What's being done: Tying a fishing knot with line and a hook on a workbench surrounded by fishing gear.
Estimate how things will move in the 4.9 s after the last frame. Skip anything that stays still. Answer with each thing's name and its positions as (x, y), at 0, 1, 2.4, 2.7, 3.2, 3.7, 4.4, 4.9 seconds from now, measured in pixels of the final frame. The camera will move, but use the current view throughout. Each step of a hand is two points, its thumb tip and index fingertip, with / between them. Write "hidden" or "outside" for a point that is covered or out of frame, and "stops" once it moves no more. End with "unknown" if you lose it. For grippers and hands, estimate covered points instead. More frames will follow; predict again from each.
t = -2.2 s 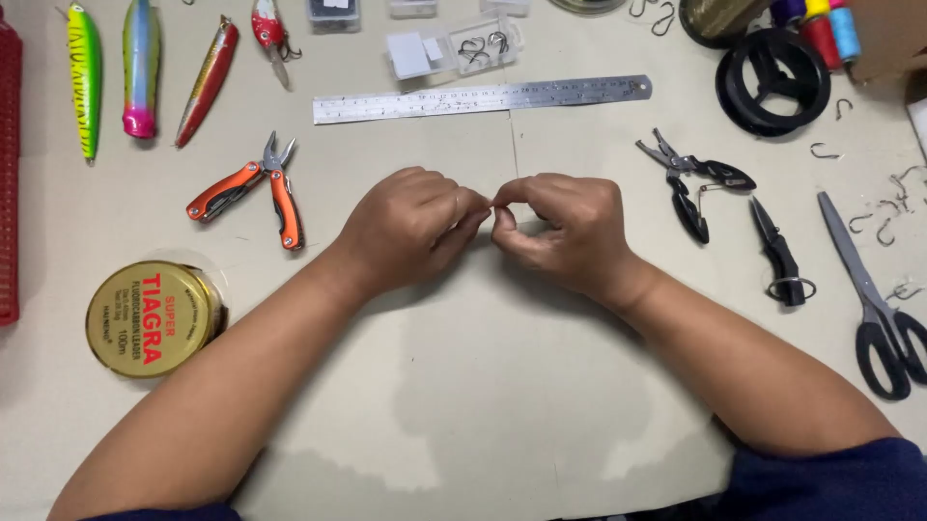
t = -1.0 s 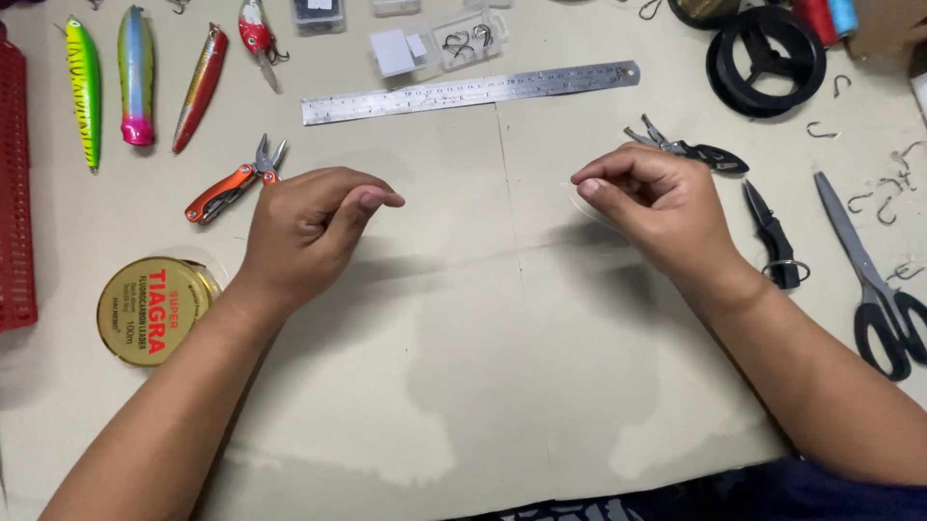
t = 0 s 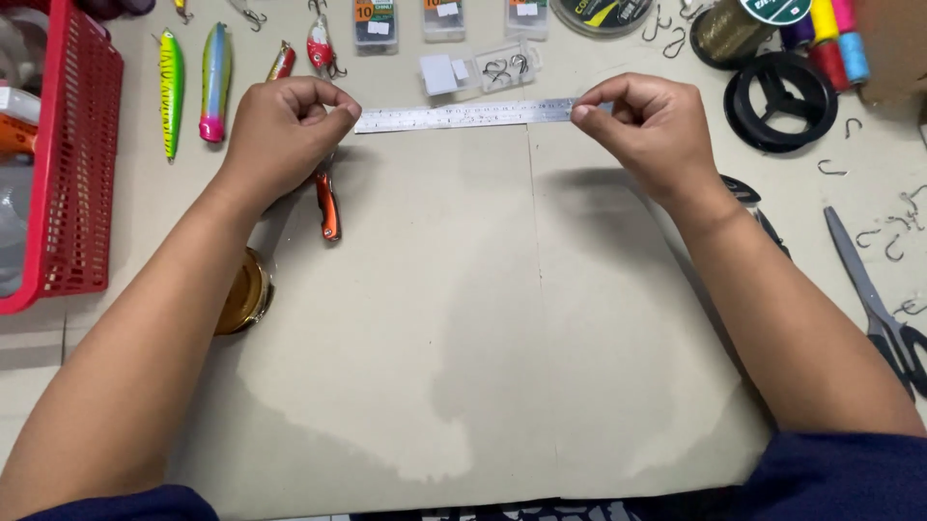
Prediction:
clear fishing line: (466, 111) (451, 110) (454, 105) (453, 103) (439, 130) (481, 125) (497, 120) (505, 114)
left hand: (349, 110)/(355, 124) (347, 112)/(351, 118) (340, 109)/(347, 114) (332, 101)/(336, 97) (390, 134)/(395, 136) (469, 111)/(469, 129) (491, 118)/(485, 126) (499, 130)/(511, 112)
right hand: (576, 108)/(580, 111) (554, 98)/(550, 97) (562, 96)/(558, 95) (590, 111)/(568, 103) (479, 132)/(477, 124) (483, 136)/(481, 134) (484, 129)/(478, 132) (512, 118)/(505, 110)

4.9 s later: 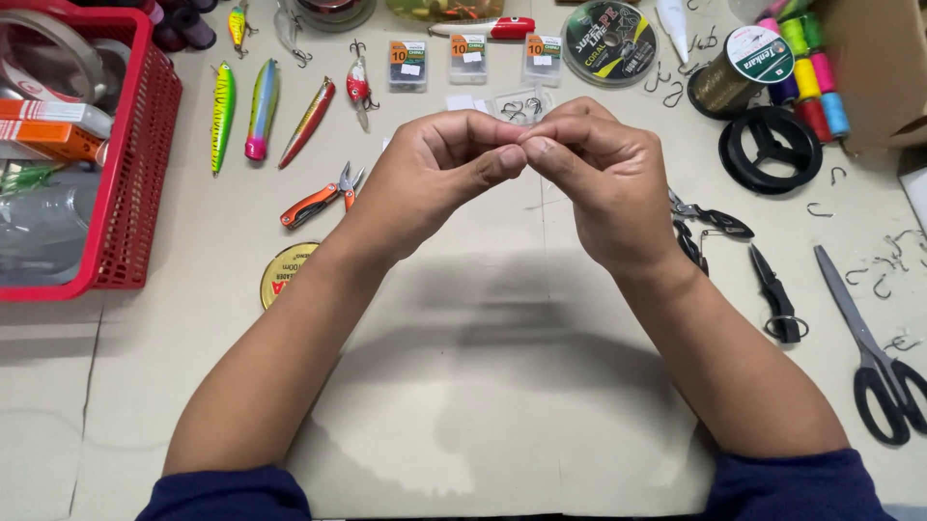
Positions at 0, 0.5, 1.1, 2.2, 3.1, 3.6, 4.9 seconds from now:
clear fishing line: (526, 143) (513, 152) (519, 168) (509, 172) (504, 198) (484, 209) (485, 204)
left hand: (521, 155)/(531, 142) (504, 151)/(507, 165) (514, 170)/(511, 178) (503, 177)/(511, 175) (502, 197)/(506, 204) (459, 212)/(462, 217) (475, 207)/(479, 201)
right hand: (532, 147)/(525, 141) (522, 159)/(528, 104) (519, 169)/(532, 165) (517, 187)/(514, 163) (517, 200)/(512, 187) (501, 202)/(501, 195) (491, 198)/(485, 196)

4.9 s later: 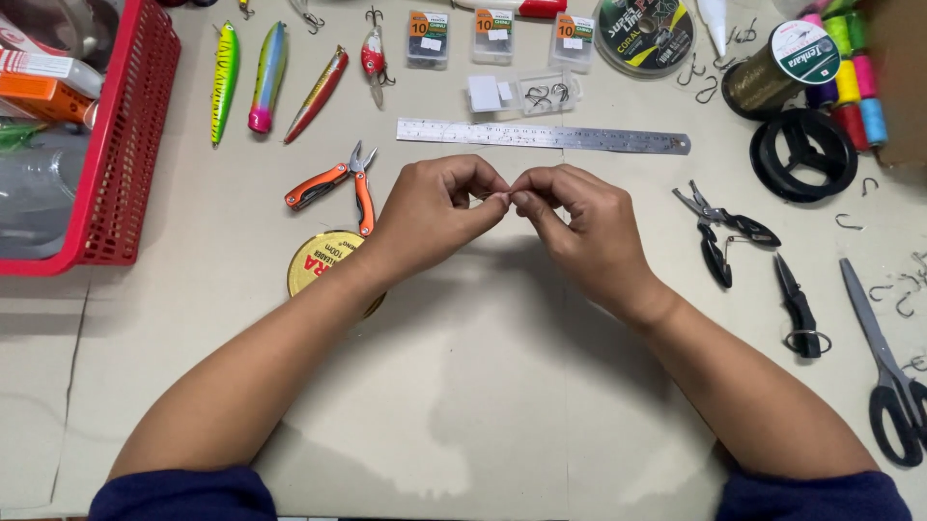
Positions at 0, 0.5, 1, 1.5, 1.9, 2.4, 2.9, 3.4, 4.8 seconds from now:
gold Tiagra fishing line spool: (330, 269) (330, 269) (330, 269) (330, 269) (330, 269) (330, 269) (352, 293) (248, 309) (143, 312)
clear fishing line: (511, 197) (514, 176) (504, 169) (519, 182) (511, 196) (513, 198) (565, 188) (627, 178) (587, 196)
left hand: (500, 200)/(505, 193) (503, 187)/(510, 177) (493, 163)/(500, 168) (495, 178)/(501, 184) (497, 198)/(503, 207) (500, 194)/(501, 204) (364, 307)/(368, 256) (220, 341)/(219, 343) (581, 198)/(576, 207)
right hand: (518, 192)/(512, 188) (532, 197)/(550, 138) (518, 200)/(563, 129) (541, 188)/(545, 124) (518, 201)/(512, 174) (519, 196)/(516, 193) (580, 180)/(577, 186) (639, 167)/(639, 178) (594, 193)/(600, 195)

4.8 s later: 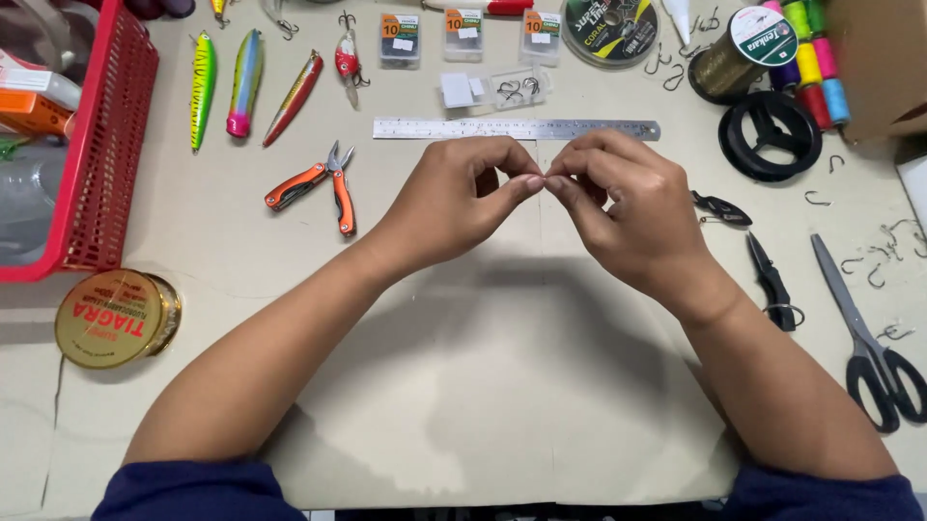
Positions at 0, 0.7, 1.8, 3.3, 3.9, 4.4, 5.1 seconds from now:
clear fishing line: (545, 179) (528, 188) (524, 193) (535, 206) (544, 208) (544, 213) (528, 184)
left hand: (539, 182)/(536, 191) (516, 188)/(527, 187) (515, 193)/(522, 195) (520, 204)/(533, 202) (522, 209)/(537, 206) (536, 203)/(536, 206) (510, 177)/(519, 171)
right hand: (551, 176)/(557, 178) (540, 199)/(530, 186) (536, 191)/(530, 170) (544, 203)/(530, 208) (547, 214)/(530, 221) (551, 216)/(542, 224) (542, 190)/(548, 179)

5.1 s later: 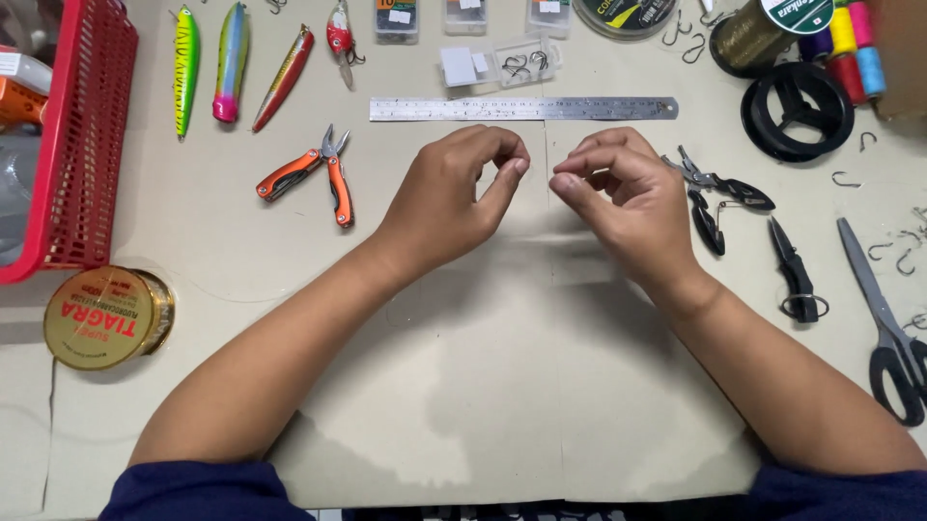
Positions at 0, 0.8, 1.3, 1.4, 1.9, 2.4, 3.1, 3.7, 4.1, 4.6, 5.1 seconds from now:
clear fishing line: (539, 172) (545, 191) (546, 172) (544, 172) (544, 184) (527, 189) (525, 182) (543, 174) stops
left hand: (520, 165)/(529, 159) (537, 189)/(543, 202) (538, 173)/(546, 181) (540, 169)/(547, 175) (539, 178)/(545, 177) (504, 187)/(511, 191) (513, 182)/(524, 191) (535, 171)/(549, 168) (536, 173)/(546, 167) (531, 164)/(541, 162) (529, 174)/(544, 165)
right hand: (554, 180)/(560, 167) (548, 194)/(550, 189) (549, 181)/(550, 169) (539, 186)/(542, 169) (548, 189)/(541, 188) (548, 189)/(542, 183) (534, 194)/(532, 174) (554, 174)/(547, 167) (562, 170)/(552, 178) (551, 173)/(542, 181) (553, 180)/(546, 185)

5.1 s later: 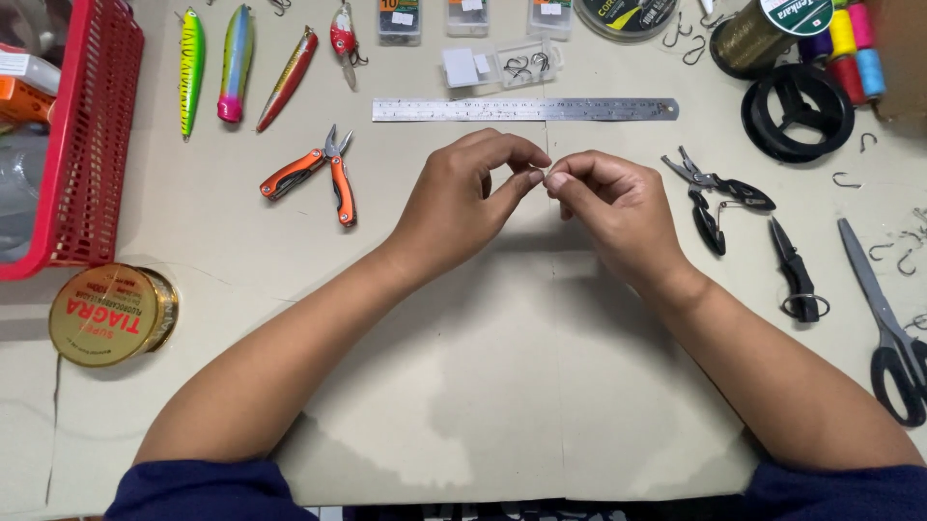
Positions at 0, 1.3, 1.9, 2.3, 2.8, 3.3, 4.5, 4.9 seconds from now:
clear fishing line: (546, 175) (557, 183) (545, 175) (546, 179) (553, 175) (548, 172) (535, 196) (549, 188)
left hand: (531, 172)/(545, 163) (538, 182)/(554, 177) (538, 166)/(542, 166) (539, 172)/(543, 184) (549, 175)/(554, 189) (530, 172)/(536, 169) (513, 187)/(513, 185) (521, 194)/(516, 197)
right hand: (554, 179)/(547, 184) (558, 181)/(543, 189) (546, 187)/(551, 172) (547, 190)/(550, 181) (550, 174)/(561, 146) (561, 169)/(561, 170) (546, 200)/(552, 207) (583, 170)/(577, 202)

